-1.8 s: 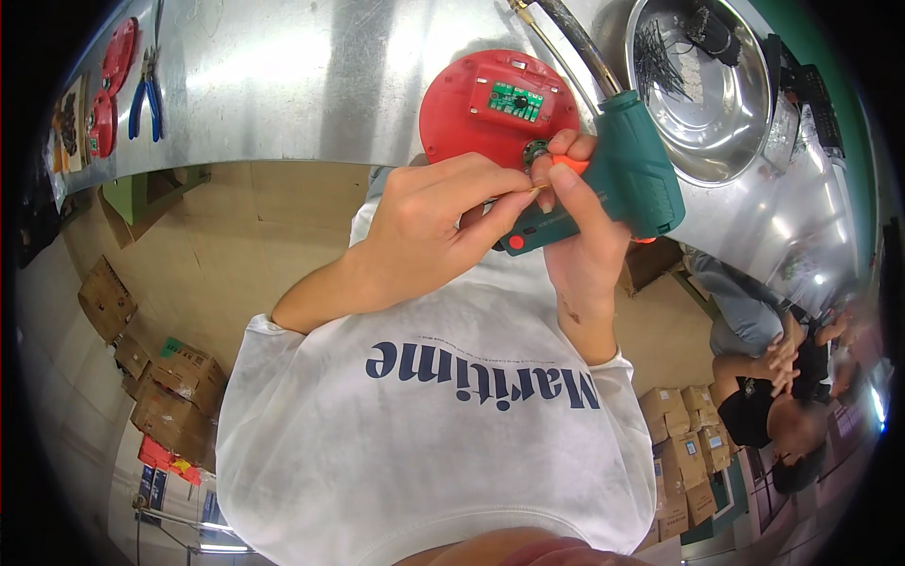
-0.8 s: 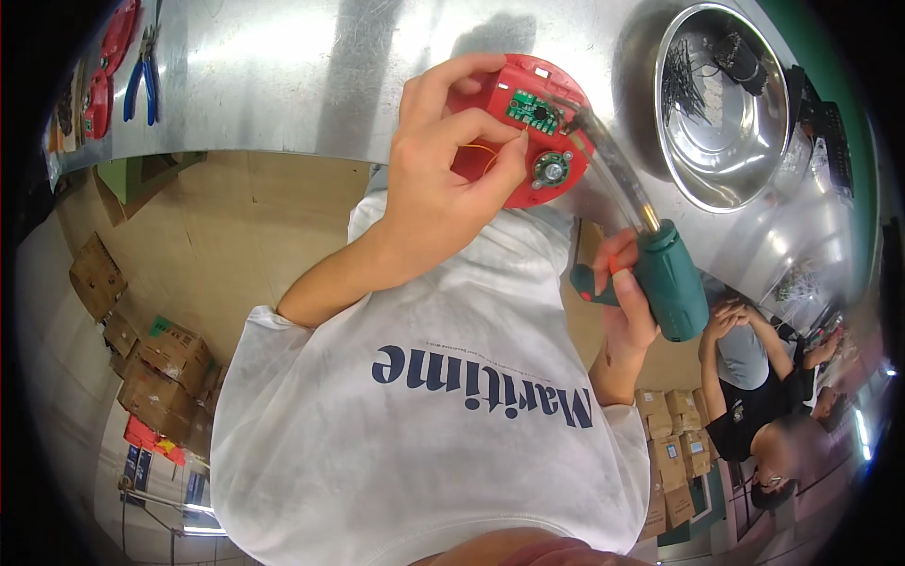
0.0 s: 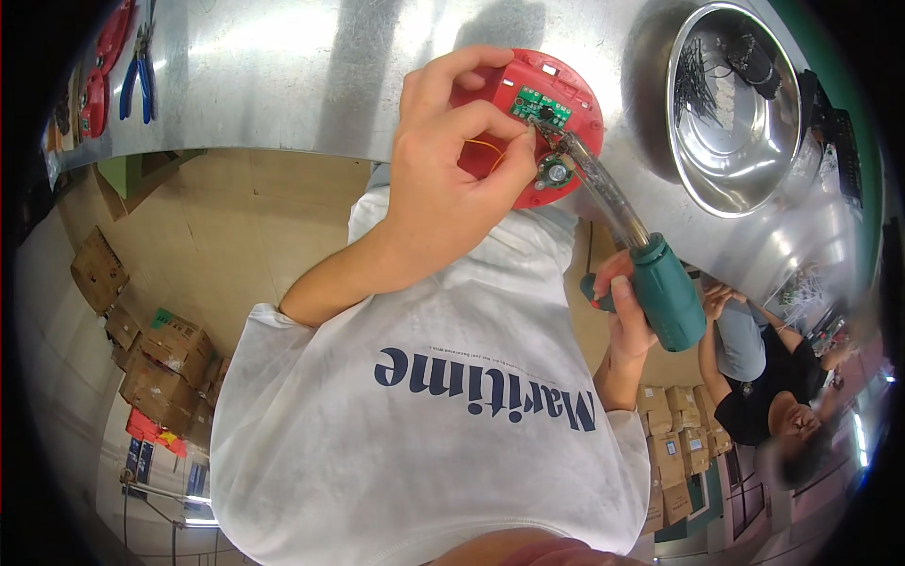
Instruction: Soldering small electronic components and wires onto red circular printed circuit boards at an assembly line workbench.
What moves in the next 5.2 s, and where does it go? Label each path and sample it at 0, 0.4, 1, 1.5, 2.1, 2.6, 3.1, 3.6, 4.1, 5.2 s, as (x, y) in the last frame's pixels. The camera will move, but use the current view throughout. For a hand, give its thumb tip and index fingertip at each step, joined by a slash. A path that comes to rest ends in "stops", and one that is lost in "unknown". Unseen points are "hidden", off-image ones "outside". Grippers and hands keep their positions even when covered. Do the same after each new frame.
green soldering gun: (662, 287) (648, 294) (729, 323) (737, 301) (729, 302) (726, 294) (724, 279) (703, 245) (734, 269) (687, 269)
red disc with circuit board: (527, 129) (529, 128) (532, 127) (541, 130) outside outside hidden hidden hidden hidden
right hand: (618, 281)/(617, 256) (598, 278)/(605, 268) (708, 312)/(714, 284) (719, 300)/(717, 273) (713, 297)/(708, 274) (712, 288)/(707, 264) (671, 254)/(705, 235) (629, 215)/(676, 185) (680, 242)/(721, 225) (607, 246)/(651, 229)

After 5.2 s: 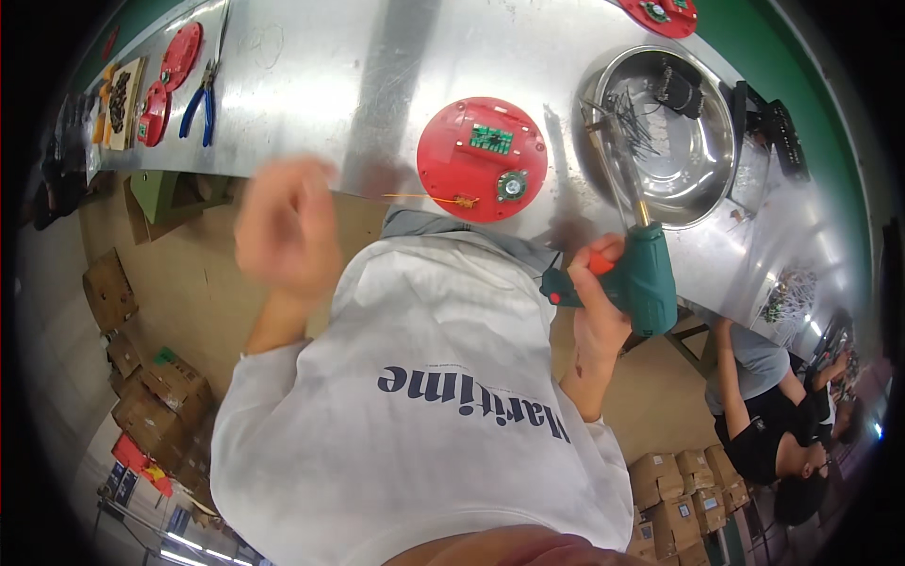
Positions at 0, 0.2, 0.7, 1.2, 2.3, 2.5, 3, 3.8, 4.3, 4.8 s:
green soldering gun: (643, 276) (628, 258) (593, 204) (594, 197) (595, 199) (624, 231) (630, 276) (634, 287) (641, 293) (719, 322)
left hand: (358, 196)/(348, 166) (482, 235)/(475, 207) (487, 227)/(496, 210) (491, 235)/(502, 220) (490, 224)/(496, 214) (482, 183)/(483, 175) (486, 176)/(487, 172) (485, 171)/(486, 166) (483, 176)/(482, 169) (482, 169)/(477, 165)
right hand: (571, 269)/(605, 247) (550, 264)/(585, 231) (514, 221)/(542, 187) (514, 222)/(544, 182) (534, 213)/(547, 185) (576, 235)/(577, 214) (586, 285)/(583, 263) (588, 282)/(589, 269) (587, 294)/(593, 273) (696, 318)/(692, 294)

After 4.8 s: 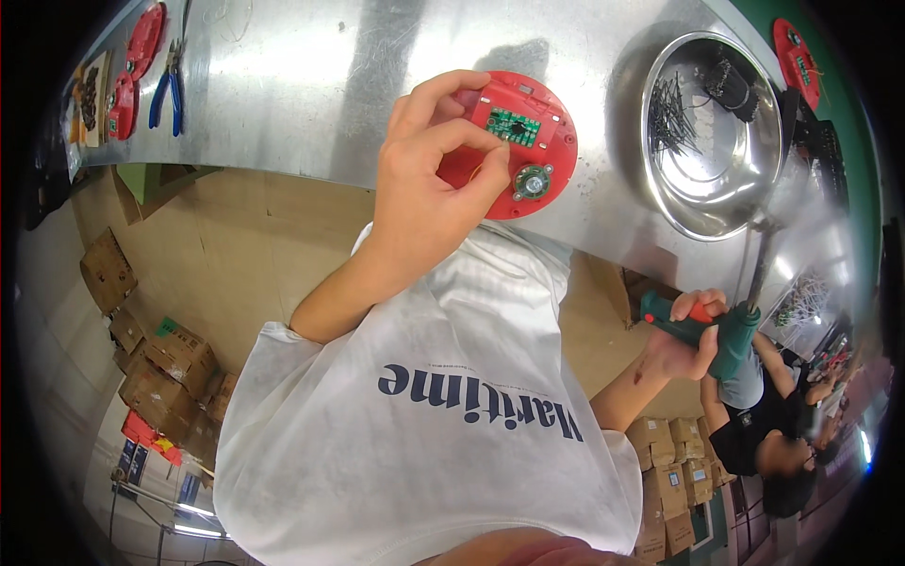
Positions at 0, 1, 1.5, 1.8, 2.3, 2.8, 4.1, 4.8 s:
green soldering gun: (733, 337) (718, 315) (713, 312) (716, 312) (692, 274) (678, 239) (693, 270) (646, 237)
red disc with circuit board: hidden hidden hidden hidden hidden hidden (486, 87) (503, 147)
left hand: (497, 154)/(492, 149) (656, 103)/(669, 91) (655, 88)/(665, 88) (685, 125)/(685, 118) (606, 272)/(619, 271) (572, 222)/(575, 215) (453, 81)/(503, 25) (502, 203)/(511, 193)
right hand: (711, 328)/(709, 300) (703, 313)/(697, 290) (700, 307)/(694, 285) (701, 306)/(697, 284) (625, 264)/(664, 244) (606, 227)/(646, 199) (617, 251)/(659, 226) (554, 241)/(593, 203)

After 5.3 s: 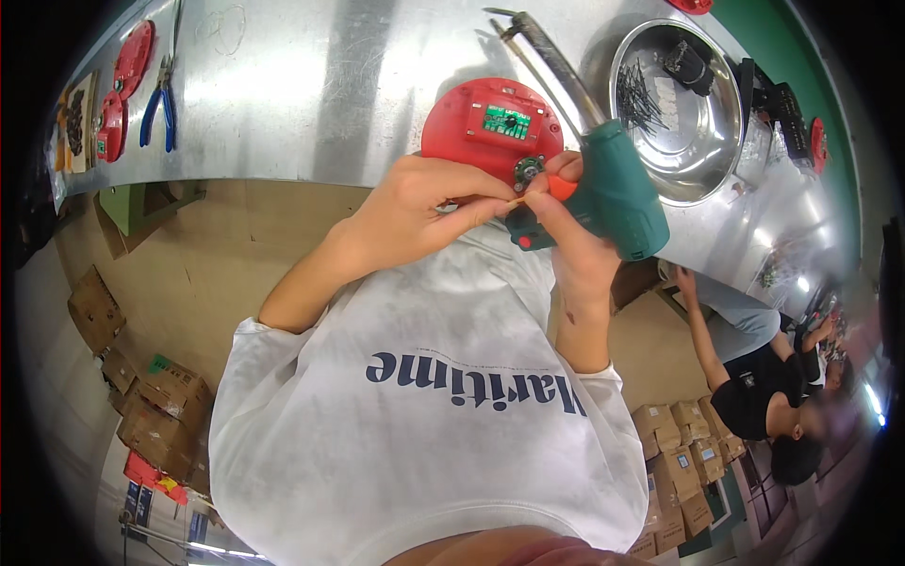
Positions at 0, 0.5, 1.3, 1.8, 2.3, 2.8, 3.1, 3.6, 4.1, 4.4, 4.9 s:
green soldering gun: (617, 188) (622, 184) (627, 180) (623, 177) (649, 248) (648, 255) (649, 259) (649, 260) (721, 290) (721, 281) (712, 283)
red disc with circuit board: (492, 140) (492, 140) (492, 140) (492, 140) (492, 140) (497, 137) (497, 135) (498, 133) (508, 130) (519, 126) (615, 129)
left hand: (495, 206)/(503, 201) (501, 192)/(514, 185) (511, 205)/(522, 195) (517, 201)/(525, 186) (498, 150)/(498, 145) (496, 147)/(493, 146) (496, 147)/(493, 145) (493, 145)/(490, 144) (490, 145)/(486, 144) (485, 145)/(481, 146) (456, 121)/(488, 65)
right hand: (532, 205)/(564, 167) (538, 201)/(569, 162) (549, 195)/(575, 165) (550, 192)/(570, 159) (605, 250)/(600, 231) (604, 257)/(601, 235) (601, 257)/(601, 243) (602, 263)/(602, 240) (702, 283)/(699, 257) (690, 272)/(699, 253) (681, 271)/(692, 254)

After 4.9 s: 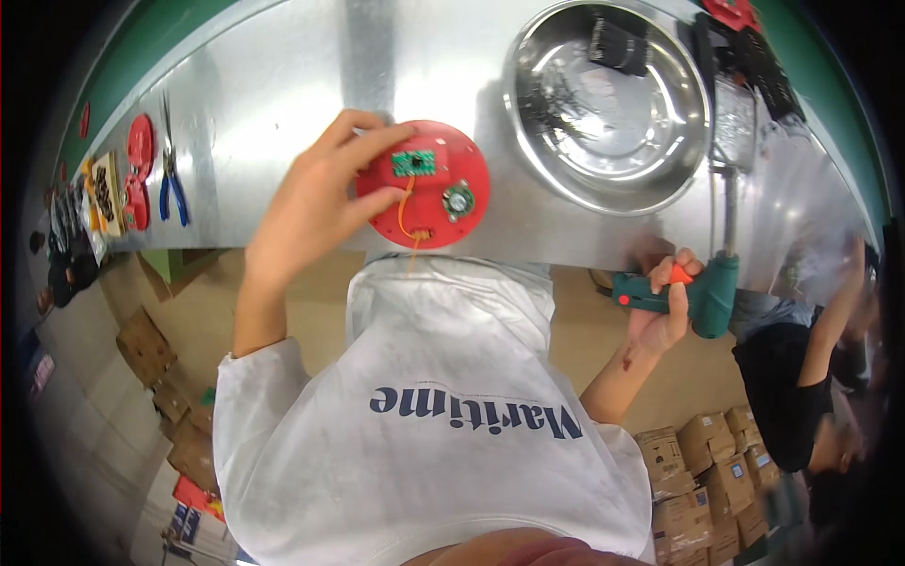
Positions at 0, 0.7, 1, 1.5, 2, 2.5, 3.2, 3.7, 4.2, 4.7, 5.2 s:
green soldering gun: (713, 293) (702, 291) (702, 288) (704, 289) (705, 286) (691, 286) (692, 285) (650, 262) (597, 246) (594, 243) (612, 251)
left hand: (392, 178)/(406, 119) (555, 103)/(552, 85) (545, 103)/(547, 94) (564, 102)/(578, 89) (584, 104)/(582, 91) (570, 136)/(563, 129) (563, 184)/(554, 174) (530, 249)/(530, 240) (505, 255)/(513, 248) (504, 262)/(511, 254) (513, 270)/(520, 260)
right hand: (674, 285)/(687, 263) (678, 278)/(675, 264) (675, 276)/(676, 263) (677, 275)/(677, 260) (677, 275)/(677, 260) (664, 273)/(665, 263) (670, 285)/(663, 257) (628, 270)/(616, 227) (539, 255)/(557, 230) (525, 260)/(553, 223) (537, 262)/(564, 231)

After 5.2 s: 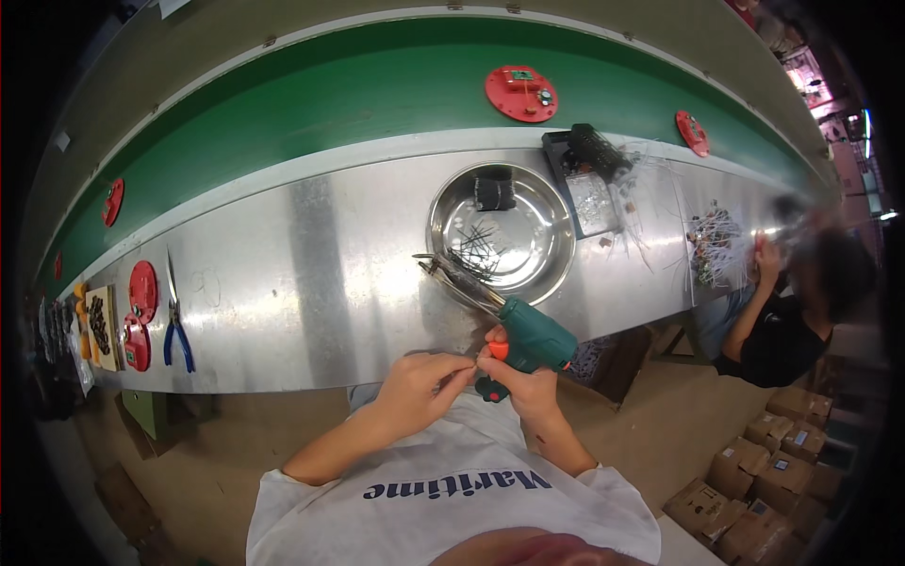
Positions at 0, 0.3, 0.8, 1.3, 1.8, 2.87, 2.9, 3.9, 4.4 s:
green soldering gun: (534, 334) (536, 331) (625, 318) (633, 310) (644, 313) (629, 317) (628, 320) (461, 311) (458, 315)
red disc with circuit board: (113, 201) (113, 201) (113, 201) (113, 201) (131, 189) (364, 319) (371, 323) (384, 330) (384, 330)
left hand: (468, 373)/(471, 364) (468, 375)/(471, 365) (394, 366)/(395, 362) (285, 300)/(284, 291) (146, 202)/(145, 204) (348, 309)/(356, 268) (357, 323)/(368, 284) (403, 369)/(402, 359) (408, 384)/(409, 374)
right hand: (484, 363)/(495, 334) (484, 361)/(498, 332) (578, 329)/(596, 307) (593, 320)/(603, 299) (609, 326)/(610, 315) (590, 335)/(607, 313) (587, 339)/(604, 316) (419, 364)/(423, 322) (419, 366)/(424, 327)

